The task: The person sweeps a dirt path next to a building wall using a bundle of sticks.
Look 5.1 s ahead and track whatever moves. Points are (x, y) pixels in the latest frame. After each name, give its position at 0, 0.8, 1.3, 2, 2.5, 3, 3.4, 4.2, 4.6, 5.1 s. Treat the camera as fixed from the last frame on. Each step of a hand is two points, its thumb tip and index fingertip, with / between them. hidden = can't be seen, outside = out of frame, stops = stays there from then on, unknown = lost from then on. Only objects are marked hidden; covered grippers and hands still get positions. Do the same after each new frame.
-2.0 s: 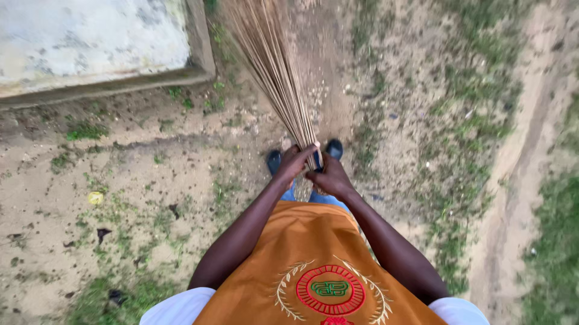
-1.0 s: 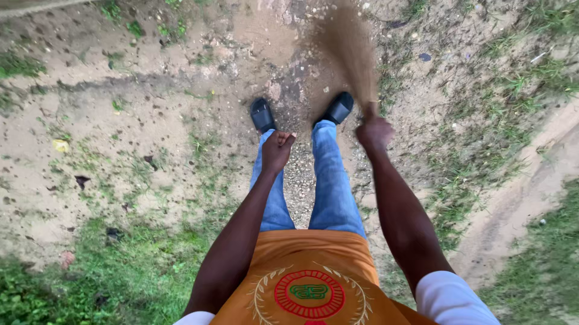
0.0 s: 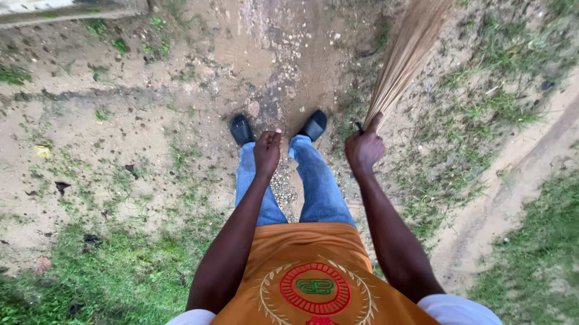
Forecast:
stick bundle broom: (401, 63) (385, 13) outside outside outside outside outside outside outside outside
left hand: (279, 131)/(280, 138) (273, 77)/(273, 89) (256, 47)/(259, 60) (251, 11)/(255, 23) outside outside outside outside outside outside
right hand: (361, 132)/(383, 112) (359, 88)/(379, 62) (283, 52)/(277, 19) (281, 9)/outside outside outside outside outside outside outside

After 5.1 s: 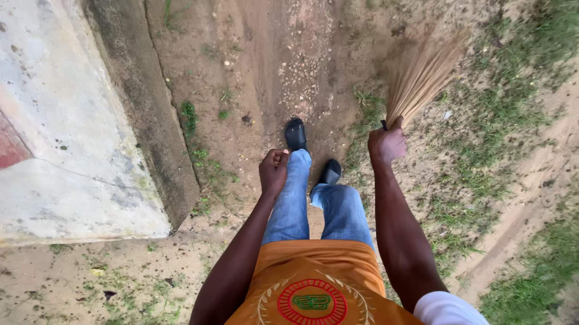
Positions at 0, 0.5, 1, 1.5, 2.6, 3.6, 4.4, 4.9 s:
stick bundle broom: (416, 83) (283, 51) outside outside outside outside outside outside
left hand: (287, 152)/(286, 154) (290, 124)/(289, 131) (328, 93)/(326, 100) (334, 70)/(332, 76) outside outside outside outside
right hand: (384, 131)/(397, 120) (317, 104)/(311, 86) (406, 59)/(428, 32) (388, 39)/(398, 34) outside outside outside outside

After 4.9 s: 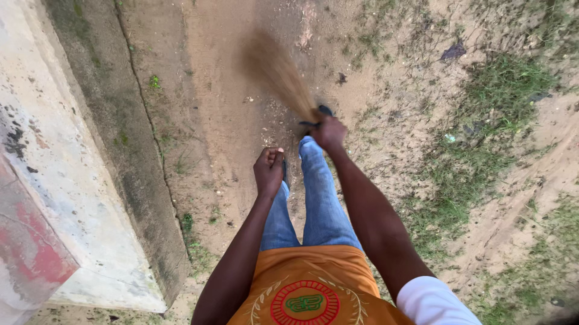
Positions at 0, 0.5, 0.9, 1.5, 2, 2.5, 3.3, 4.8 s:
stick bundle broom: (283, 79) (383, 40) (304, 21) outside outside outside outside outside
left hand: (281, 150)/(280, 154) (292, 133)/(291, 135) (276, 97)/(276, 101) (261, 39)/(261, 42) (244, 30)/(244, 35) (245, 4)/(245, 8) outside outside
right hand: (309, 127)/(315, 112) (353, 116)/(373, 105) (324, 83)/(332, 65) (276, 40)/(296, 22) (358, 10)/(386, 12) outside outside outside

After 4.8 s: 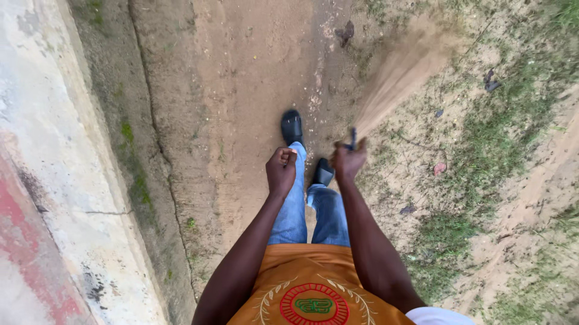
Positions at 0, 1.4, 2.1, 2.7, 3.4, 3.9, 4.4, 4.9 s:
stick bundle broom: (391, 88) (366, 20) (292, 3) outside outside outside outside outside
left hand: (294, 152)/(293, 153) (290, 103)/(289, 107) (312, 70)/(311, 73) (329, 36)/(328, 41) outside outside outside outside
right hand: (338, 144)/(365, 137) (361, 83)/(373, 87) (326, 55)/(334, 45) (356, 20)/(382, 9) outside outside outside outside

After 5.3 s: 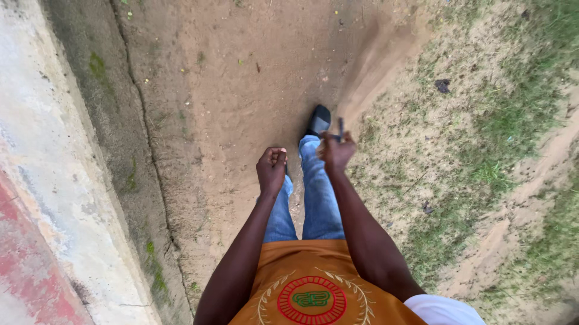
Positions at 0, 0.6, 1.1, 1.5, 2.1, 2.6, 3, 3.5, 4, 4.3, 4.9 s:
stick bundle broom: (373, 77) (374, 46) (267, 33) (380, 10) outside outside outside outside outside outside outside
left hand: (283, 151)/(284, 151) (287, 131)/(287, 134) (290, 108)/(290, 110) (282, 81)/(281, 83) (263, 31)/(263, 35) (264, 24)/(265, 29) outside/(270, 7) outside outside outside outside
right hand: (324, 134)/(333, 132) (364, 105)/(365, 110) (302, 102)/(309, 98) (364, 69)/(377, 80) (281, 48)/(292, 30) (370, 6)/(378, 27) (296, 14)/outside outside outside outside outside

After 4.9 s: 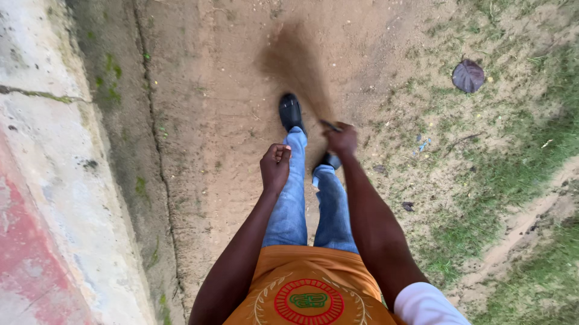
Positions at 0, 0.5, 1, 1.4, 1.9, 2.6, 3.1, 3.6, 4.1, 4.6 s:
stick bundle broom: (303, 77) (370, 38) (342, 29) (382, 5) outside outside outside outside outside outside
left hand: (289, 148)/(288, 149) (278, 124)/(278, 126) (262, 118)/(263, 120) (268, 107)/(270, 110) (283, 77)/(283, 80) (318, 28)/(318, 31) outside/(338, 6) outside outside outside
right hand: (323, 132)/(337, 125) (334, 114)/(347, 103) (346, 95)/(350, 96) (338, 86)/(355, 83) (387, 58)/(395, 65) (348, 24)/(357, 11) outside outside outside outside

